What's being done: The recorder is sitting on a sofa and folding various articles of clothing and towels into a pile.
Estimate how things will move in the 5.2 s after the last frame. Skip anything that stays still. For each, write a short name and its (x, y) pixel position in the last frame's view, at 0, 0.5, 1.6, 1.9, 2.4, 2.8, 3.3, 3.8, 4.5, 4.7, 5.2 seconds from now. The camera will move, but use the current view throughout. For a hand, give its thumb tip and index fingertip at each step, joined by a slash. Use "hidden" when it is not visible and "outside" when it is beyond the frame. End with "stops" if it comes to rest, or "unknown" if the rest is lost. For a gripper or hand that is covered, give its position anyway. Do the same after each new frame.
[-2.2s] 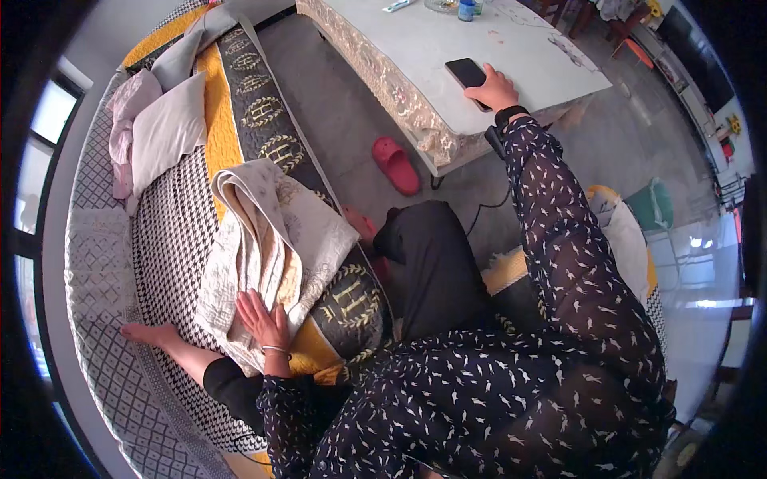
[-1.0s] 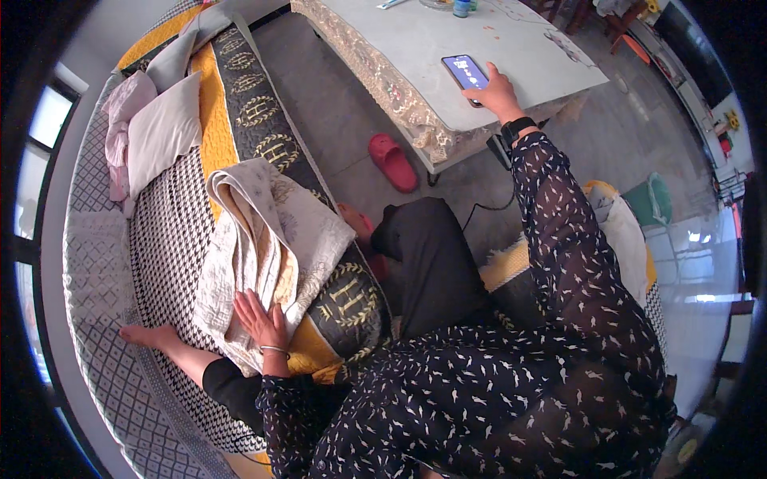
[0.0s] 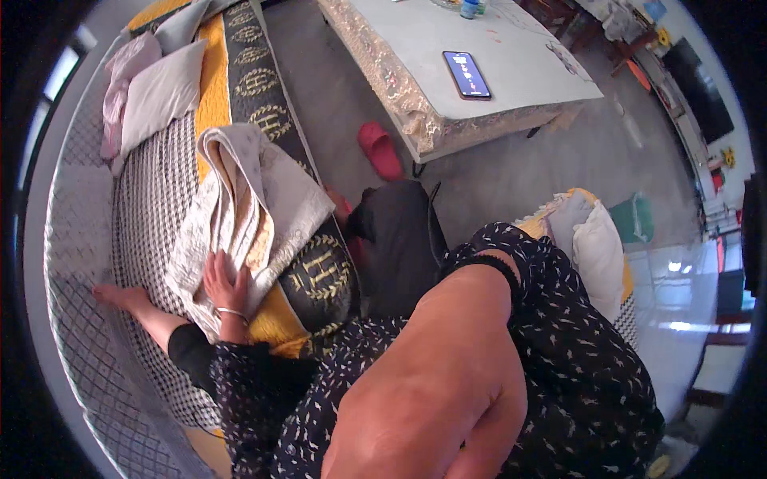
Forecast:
cream quilted cloth: (244, 218) (244, 218) (242, 226) (232, 238) (249, 236) (248, 238) (251, 240) (248, 241) (245, 246) (243, 245) (255, 241)
left hand: (242, 271)/(219, 251) (218, 264)/(182, 250) (191, 294)/(182, 276) (155, 308)/(140, 291) (191, 314)/(181, 304) (166, 302)/(175, 294) (195, 310)/(208, 301) (161, 311)/(170, 294) (168, 313)/(171, 301) (182, 320)/(190, 304) (215, 316)/(216, 307)

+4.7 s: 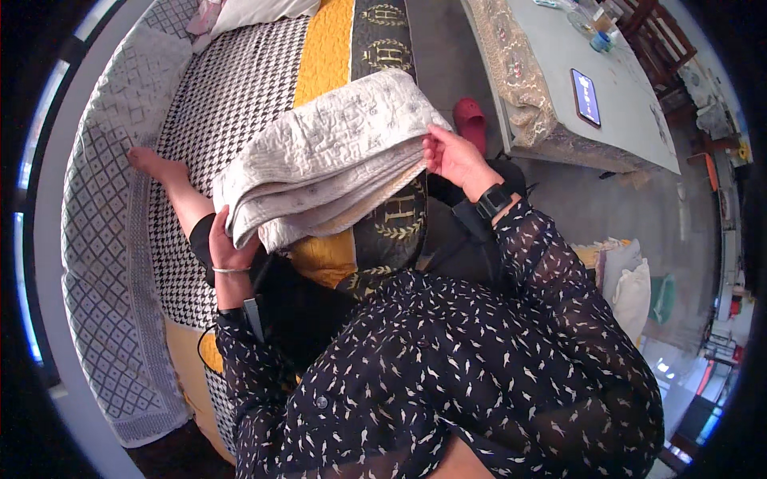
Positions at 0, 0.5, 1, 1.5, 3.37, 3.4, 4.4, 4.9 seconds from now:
cream quilted cloth: (326, 156) (335, 157) (328, 155) (326, 160) (327, 163) (326, 161) (301, 75) (308, 62)
left hand: (224, 208)/(241, 194) (258, 217)/(262, 209) (248, 201)/(251, 198) (239, 203)/(252, 199) (219, 216)/(217, 206) (212, 212)/(216, 203) (174, 112)/(179, 101) (233, 242)/(227, 228)
right hand: (432, 124)/(427, 136) (474, 111)/(470, 120) (424, 98)/(416, 101) (426, 116)/(418, 112) (422, 130)/(414, 127) (420, 128)/(410, 126) (446, 44)/(420, 47) (486, 135)/(474, 132)

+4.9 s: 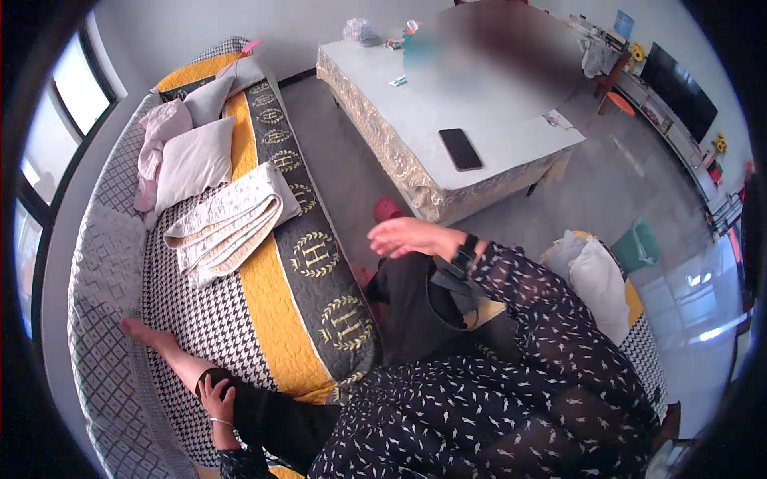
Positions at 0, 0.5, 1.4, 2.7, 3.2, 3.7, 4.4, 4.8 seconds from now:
left hand: (232, 393)/(223, 382) (234, 400)/(223, 386) (219, 422)/(203, 406) (297, 429)/(265, 416) outside (238, 477)/outside (277, 340)/(278, 320) (360, 355)/(363, 343)
right hand: (380, 238)/(374, 240) (399, 320)/(386, 296) (397, 312)/(388, 292) (409, 307)/(392, 293) (411, 302)/(395, 289) (418, 306)/(404, 291) (391, 385)/(368, 366) outside

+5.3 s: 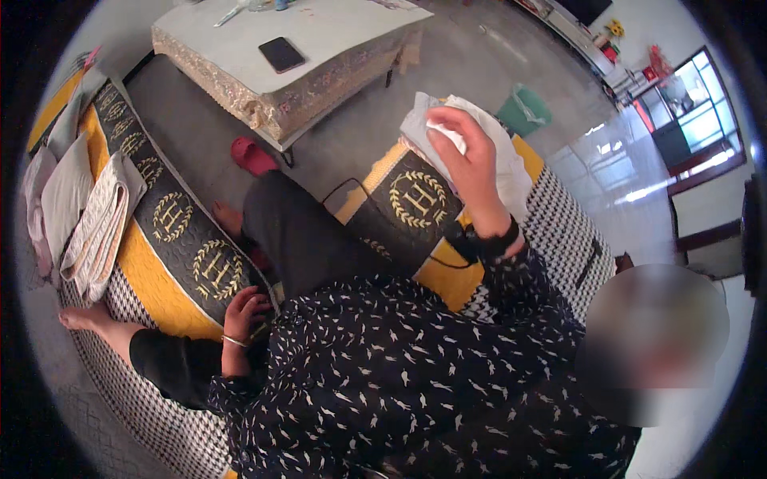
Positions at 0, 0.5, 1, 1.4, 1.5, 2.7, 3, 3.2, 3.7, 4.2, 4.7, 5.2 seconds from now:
folded white garment: (503, 158) (503, 158) (467, 106) hidden hidden (136, 301) (148, 292) (139, 303) (143, 313) stops
folded light grey zip jacket: (418, 126) (418, 126) (447, 106) hidden hidden (163, 405) (172, 388) (179, 335) (166, 365) stops
folded purple garment: hidden (415, 141) (439, 126) (432, 74) (411, 67) hidden hidden hidden hidden hidden (216, 321) (216, 321)
pink and white patterned garment: hidden hidden (429, 141) (439, 152) (421, 149) hidden hidden hidden hidden hidden (202, 346) (202, 346)
left hand: (254, 298)/(256, 289) (255, 300)/(256, 290) (259, 304)/(260, 293) (249, 291)/(251, 274) (253, 290)/(257, 269) (179, 318)/(135, 319) (205, 306)/(175, 297) (206, 314)/(171, 307) (209, 321)/(178, 316) (204, 325)/(178, 318) (186, 351)/(162, 360) (176, 367)/(178, 374)
right hand: (432, 144)/(434, 123) (444, 177)/(465, 136) (474, 150)/(480, 122) (485, 133)/(473, 121) (476, 135)/(461, 121) (243, 293)/(197, 307) (249, 307)/(209, 310) (197, 278)/(159, 267) (208, 276)/(182, 255) (205, 270)/(177, 253) (316, 213)/(303, 200) outside

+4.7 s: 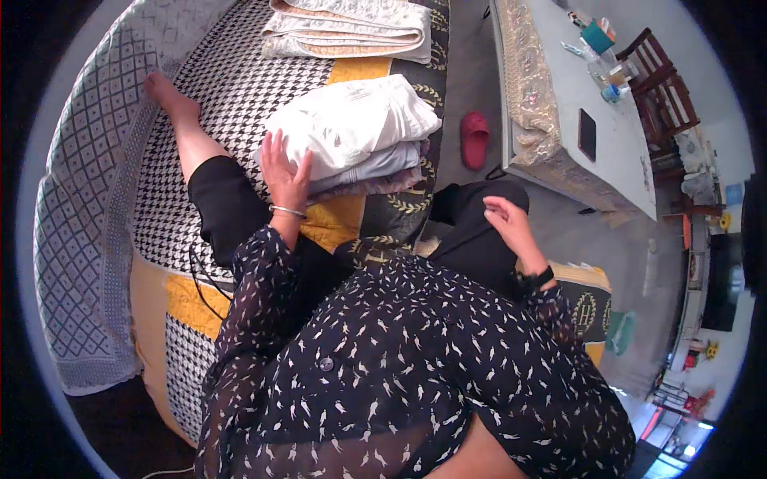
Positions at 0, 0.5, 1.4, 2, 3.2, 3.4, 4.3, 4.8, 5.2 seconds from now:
folded white garment: (352, 122) (352, 122) (352, 122) (356, 103) (344, 105) (340, 119) (348, 126) (349, 121) (357, 146)
left hand: (308, 155)/(283, 135) (286, 151)/(268, 153) (277, 135)/(256, 127) (287, 115)/(285, 116) (269, 99)/(274, 93) (271, 117)/(269, 119) (261, 120)/(275, 129) (264, 123)/(280, 131) (272, 149)/(277, 148)
right hand: (485, 213)/(486, 197) (501, 387)/(461, 368) (457, 103)/(450, 98) (413, 92)/(408, 92) (409, 100)/(404, 93) (403, 130)/(400, 130) (391, 130)/(391, 127) (389, 124)/(385, 126) (408, 140)/(408, 128)

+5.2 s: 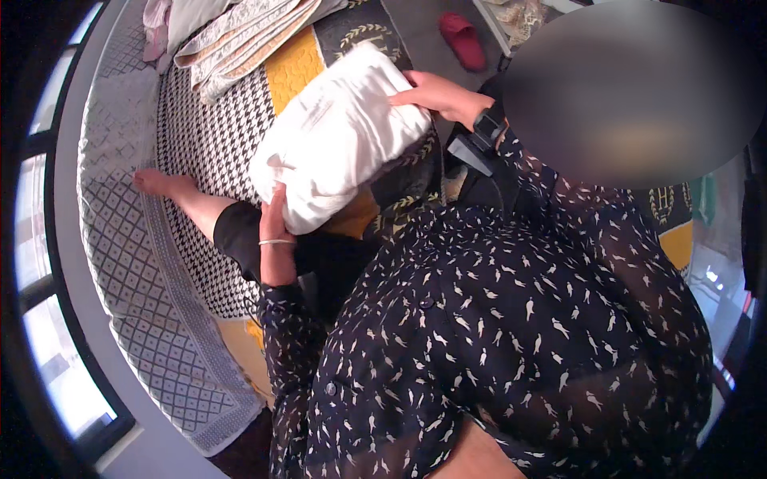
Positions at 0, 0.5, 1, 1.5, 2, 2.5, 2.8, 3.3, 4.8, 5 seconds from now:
folded white garment: (340, 137) (325, 140) (325, 139) (331, 137) (275, 71) (263, 57) stops
folded light grey zip jacket: (348, 141) (348, 141) (348, 141) (348, 141) (348, 141) (348, 141) (337, 128) (336, 125) (314, 120) (297, 99)
left hand: (273, 183)/(280, 175) (273, 198)/(253, 200) (266, 180)/(263, 181) (271, 177)/(273, 168) (190, 123)/(197, 109) (248, 140)/(238, 142) (286, 168)/(272, 168) (313, 192)/(306, 185) (267, 150)/(269, 138) (239, 129)/(244, 122)
right hand: (386, 98)/(383, 83) (410, 130)/(396, 105) (384, 129)/(363, 96) (386, 85)/(383, 76) outside (366, 39)/(375, 30) (379, 78)/(381, 73) (394, 74)/(394, 57) (374, 73)/(367, 68) (361, 45)/(355, 42)

